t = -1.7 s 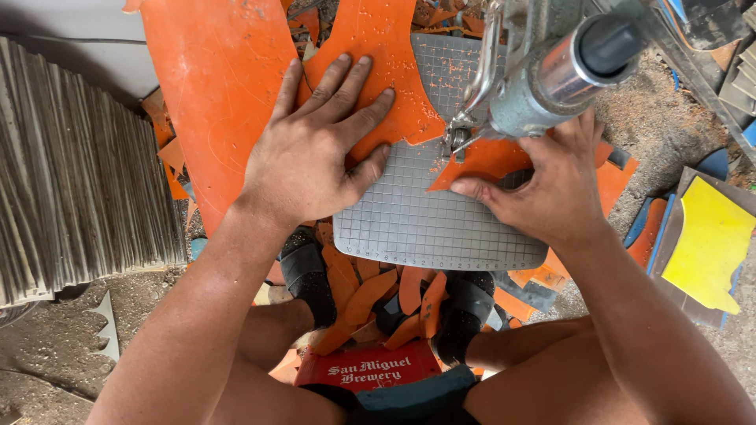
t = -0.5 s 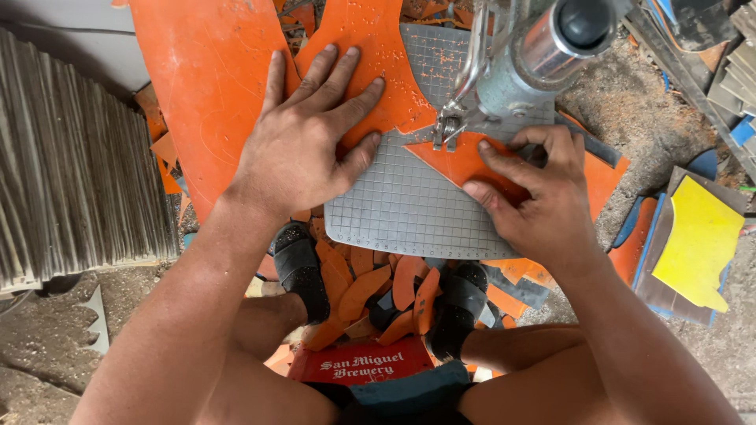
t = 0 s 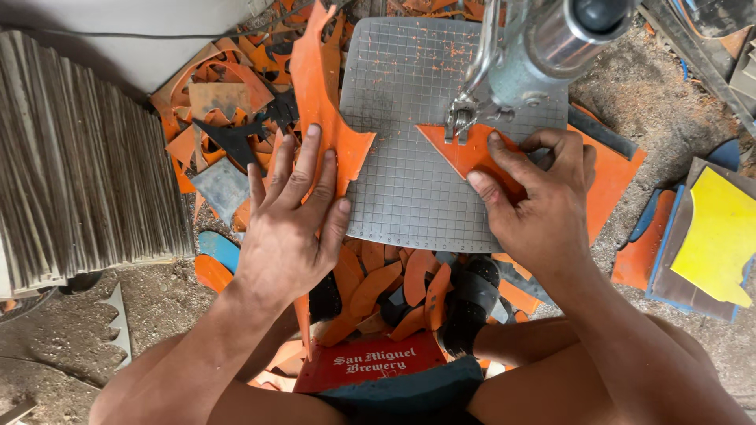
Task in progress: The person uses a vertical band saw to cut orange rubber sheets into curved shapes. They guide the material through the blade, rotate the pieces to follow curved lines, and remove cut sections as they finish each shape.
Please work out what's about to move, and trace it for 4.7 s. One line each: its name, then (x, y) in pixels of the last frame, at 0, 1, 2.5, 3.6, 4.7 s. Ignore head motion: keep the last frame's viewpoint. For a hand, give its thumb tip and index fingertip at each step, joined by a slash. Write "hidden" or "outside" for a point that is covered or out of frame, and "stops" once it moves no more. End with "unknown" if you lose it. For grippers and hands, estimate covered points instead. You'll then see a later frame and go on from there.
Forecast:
large orange rubber sheet: (321, 136) (296, 151) (324, 148) (351, 100) (354, 84)
small curved orange rubber piece: (476, 153) (478, 148) (464, 331) (418, 276) (418, 276)
left hand: (344, 201)/(330, 158) (383, 185)/(380, 139) (415, 225)/(423, 180) (426, 183)/(424, 123) (431, 156)/(430, 95)
right hand: (472, 183)/(492, 143) (467, 165)/(494, 130) (478, 250)/(483, 213) (462, 195)/(472, 184) (466, 164)/(476, 155)

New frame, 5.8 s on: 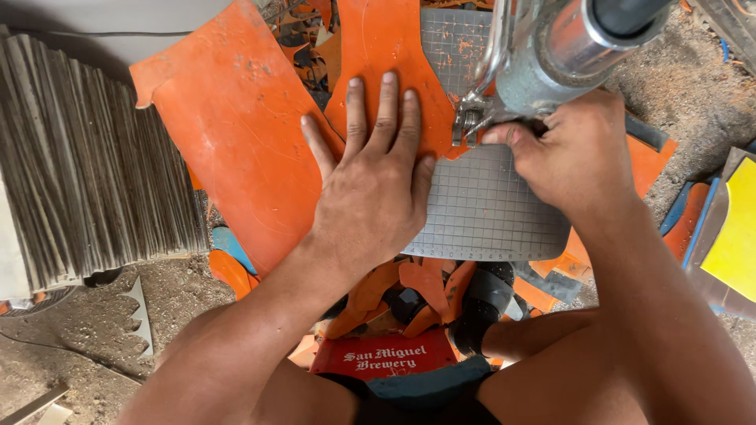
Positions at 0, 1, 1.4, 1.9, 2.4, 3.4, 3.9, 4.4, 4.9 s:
large orange rubber sheet: (331, 130) (322, 160) (324, 158) (322, 139) (358, 165) (497, 253) (491, 264) (493, 253) (492, 252)
left hand: (434, 160)/(408, 92) (440, 167)/(430, 109) (442, 156)/(432, 97) (421, 150)/(426, 81) (404, 140)/(412, 58) (410, 324)/(394, 228) (382, 328)/(394, 274) (386, 316)/(395, 269) (381, 309)/(394, 266)
right hand: (492, 130)/(513, 122) (526, 96)/(537, 82) (520, 95)/(538, 93) (504, 80)/(518, 61) (516, 85)/(538, 67) (455, 282)/(480, 191) (456, 291)/(486, 208) (459, 279)/(489, 193) (455, 281)/(488, 196)

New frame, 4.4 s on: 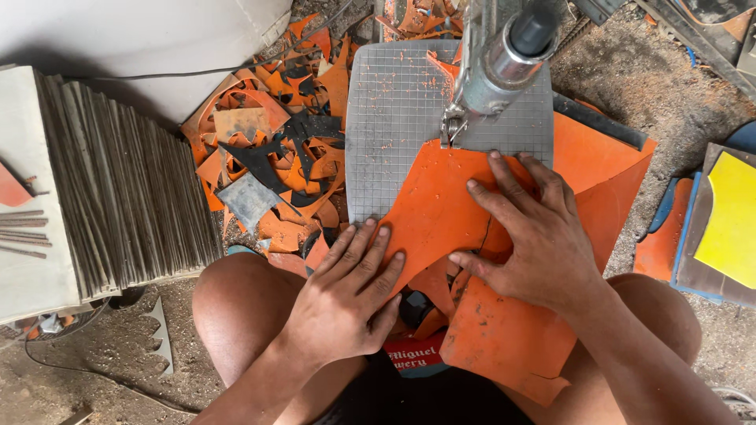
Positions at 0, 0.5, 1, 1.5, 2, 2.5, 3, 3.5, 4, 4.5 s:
large orange rubber sheet: (482, 236) (481, 235) (481, 228) (480, 218) (480, 207) (481, 196) (483, 186) (486, 172) (489, 156) (489, 145)
left hand: (394, 297)/(399, 254) (389, 291)/(398, 252) (388, 286)/(399, 246) (393, 272)/(397, 235) (392, 259)/(398, 224) (394, 250)/(400, 212) (399, 238)/(404, 201) (405, 225)/(407, 192) (427, 227)/(424, 192) (444, 224)/(434, 189)
right hand: (456, 262)/(475, 186) (452, 265)/(474, 189) (454, 258)/(476, 183) (451, 248)/(474, 176) (452, 235)/(475, 164) (451, 223)/(474, 155) (455, 212)/(477, 142) (458, 200)/(471, 128) (473, 189)/(476, 126) (483, 178)/(473, 108)

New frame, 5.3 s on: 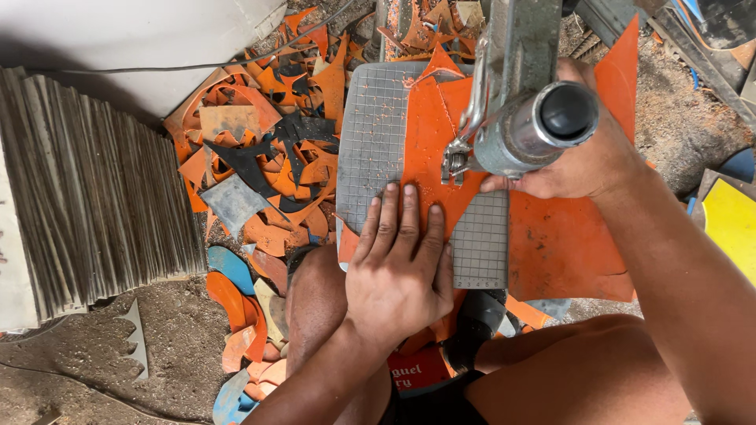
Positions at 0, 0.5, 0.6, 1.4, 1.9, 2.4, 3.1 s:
large orange rubber sheet: (490, 171) (491, 161) (488, 163) (464, 118) (457, 100) (455, 90) (433, 81)
left hand: (441, 246)/(435, 209) (452, 237)/(437, 191) (450, 253)/(429, 197) (406, 190)/(399, 133) (416, 188)/(390, 133) (419, 182)/(388, 127) (423, 181)/(380, 134)
right hand: (489, 206)/(489, 111) (485, 182)/(499, 114) (490, 187)/(512, 129) (518, 207)/(526, 159) (522, 170)/(517, 135) (523, 155)/(527, 127) (504, 131)/(501, 65)

